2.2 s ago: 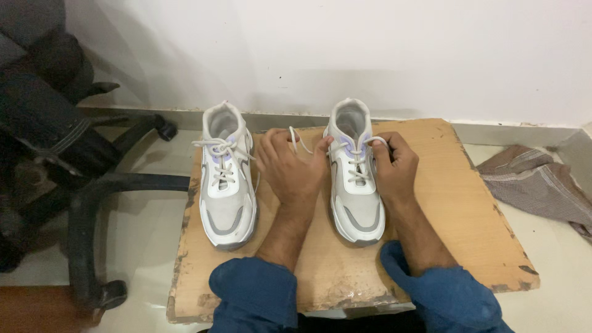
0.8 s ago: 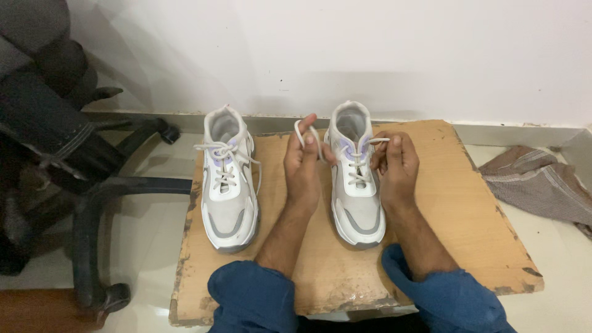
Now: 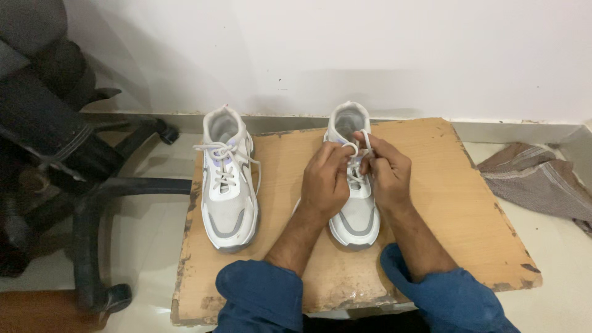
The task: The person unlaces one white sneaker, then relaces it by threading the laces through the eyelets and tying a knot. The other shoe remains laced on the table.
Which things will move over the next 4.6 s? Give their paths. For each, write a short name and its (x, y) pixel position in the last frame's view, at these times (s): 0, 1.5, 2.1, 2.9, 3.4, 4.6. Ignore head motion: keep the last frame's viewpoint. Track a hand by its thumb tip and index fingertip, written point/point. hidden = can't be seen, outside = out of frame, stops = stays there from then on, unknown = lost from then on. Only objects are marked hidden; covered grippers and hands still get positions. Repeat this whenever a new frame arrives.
left hand: (346, 157)/(353, 150) (346, 157)/(349, 149) (349, 155)/(341, 146) stops
right hand: (375, 159)/(360, 135) (356, 152)/(360, 141) (359, 159)/(352, 147) (359, 148)/(362, 136) (359, 159)/(354, 148) (358, 150)/(362, 134)

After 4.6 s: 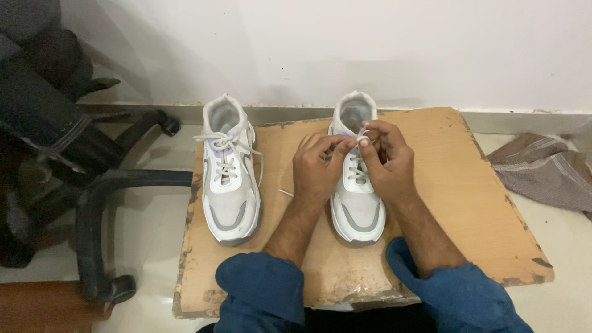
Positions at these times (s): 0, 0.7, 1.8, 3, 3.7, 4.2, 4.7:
white shoelace: (362, 140) (370, 145) (356, 151) (358, 152) (350, 139) (336, 142) (359, 142)
left hand: (353, 142)/(348, 140) (357, 151)/(352, 136) (338, 143)/(332, 142) (300, 128)/(315, 120) (337, 142)/(339, 127) (325, 135)/(316, 109) (350, 147)/(350, 122)
right hand: (363, 141)/(367, 125) (429, 126)/(419, 122) (372, 134)/(379, 134) (407, 136)/(386, 139) (349, 149)/(347, 131) (335, 162)/(339, 156) (392, 132)/(384, 131)

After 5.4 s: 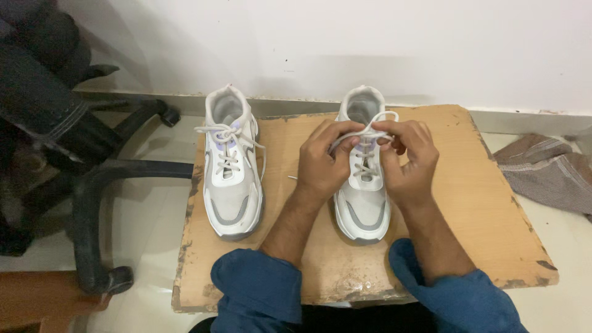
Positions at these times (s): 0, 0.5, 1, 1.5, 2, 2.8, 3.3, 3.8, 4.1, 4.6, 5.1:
white shoelace: (367, 132) (354, 131) (359, 128) (365, 122) (372, 131) (372, 134) (366, 134) (367, 134) (364, 134) (365, 132) (359, 130)
left hand: (357, 137)/(358, 126) (346, 133)/(341, 117) (345, 131)/(340, 116) (331, 123)/(322, 112) (316, 121)/(304, 110) (310, 126)/(303, 114) (355, 140)/(354, 128) (346, 136)/(344, 133) (334, 134)/(334, 133) (331, 136)/(329, 135) (322, 143)/(321, 142)
right hand: (385, 142)/(379, 126) (374, 143)/(369, 121) (387, 129)/(394, 107) (425, 116)/(430, 107) (498, 118)/(490, 109) (551, 129)/(525, 124) (381, 138)/(384, 127) (392, 130)/(396, 127) (392, 135)/(395, 131) (391, 142)/(389, 139) (390, 144)/(388, 145)

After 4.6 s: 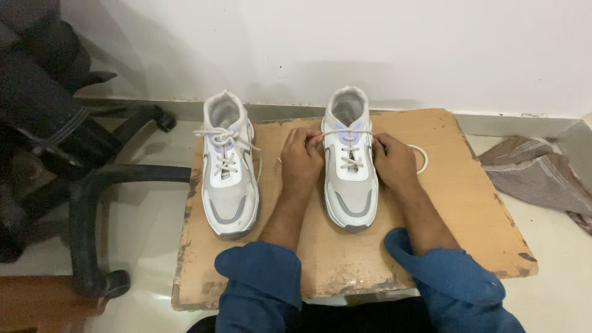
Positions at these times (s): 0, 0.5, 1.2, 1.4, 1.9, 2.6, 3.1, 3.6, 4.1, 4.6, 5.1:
left hand: (317, 136)/(315, 135) (309, 143)/(309, 142) (302, 151)/(299, 151) (304, 152)/(300, 153) (309, 148)/(306, 147) (337, 142)/(327, 147) (330, 138)/(332, 129) (331, 141)/(333, 135) (340, 138)/(327, 135) (332, 136)/(331, 125) (339, 140)/(336, 123)
right hand: (373, 141)/(371, 139) (373, 143)/(371, 144) (388, 149)/(386, 153) (387, 149)/(388, 155) (391, 145)/(389, 148) (416, 107)/(403, 117) (355, 123)/(344, 111) (342, 130)/(339, 122) (343, 139)/(335, 124) (340, 135)/(343, 120) (343, 137)/(342, 125)

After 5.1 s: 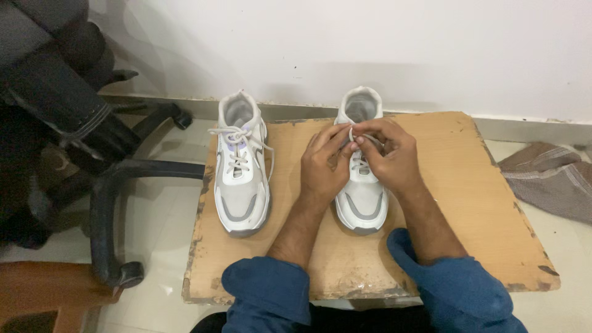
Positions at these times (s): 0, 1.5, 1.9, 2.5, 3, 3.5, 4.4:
left hand: (354, 144)/(351, 126) (349, 143)/(350, 137) (350, 141)/(351, 133) (345, 140)/(349, 132) (319, 136)/(315, 140) (323, 137)/(333, 145) (334, 138)/(333, 132)
right hand: (359, 140)/(357, 128) (357, 136)/(353, 131) (358, 144)/(360, 129) (369, 141)/(373, 138) (388, 132)/(391, 134) (371, 140)/(373, 142) (362, 161)/(354, 150)

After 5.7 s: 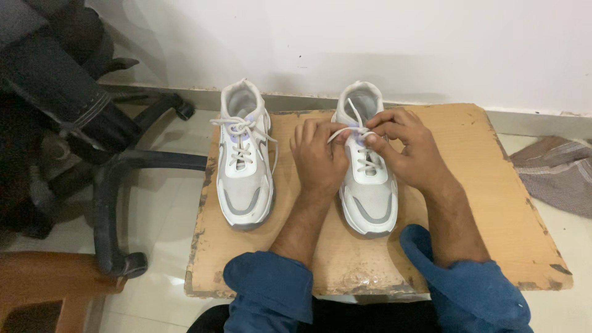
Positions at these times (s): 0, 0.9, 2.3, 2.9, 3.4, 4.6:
white shoelace: (360, 130) (356, 123) (364, 128) (364, 130) (358, 131) (348, 130)
left hand: (346, 132)/(342, 131) (292, 118)/(314, 115) (354, 135)/(354, 125) (357, 136)/(358, 128) (360, 135)/(353, 125) (344, 128)/(338, 125)
right hand: (366, 140)/(367, 138) (392, 119)/(376, 124) (363, 130)/(367, 121) (368, 139)/(358, 123) (365, 127)/(371, 107) (343, 150)/(353, 127)

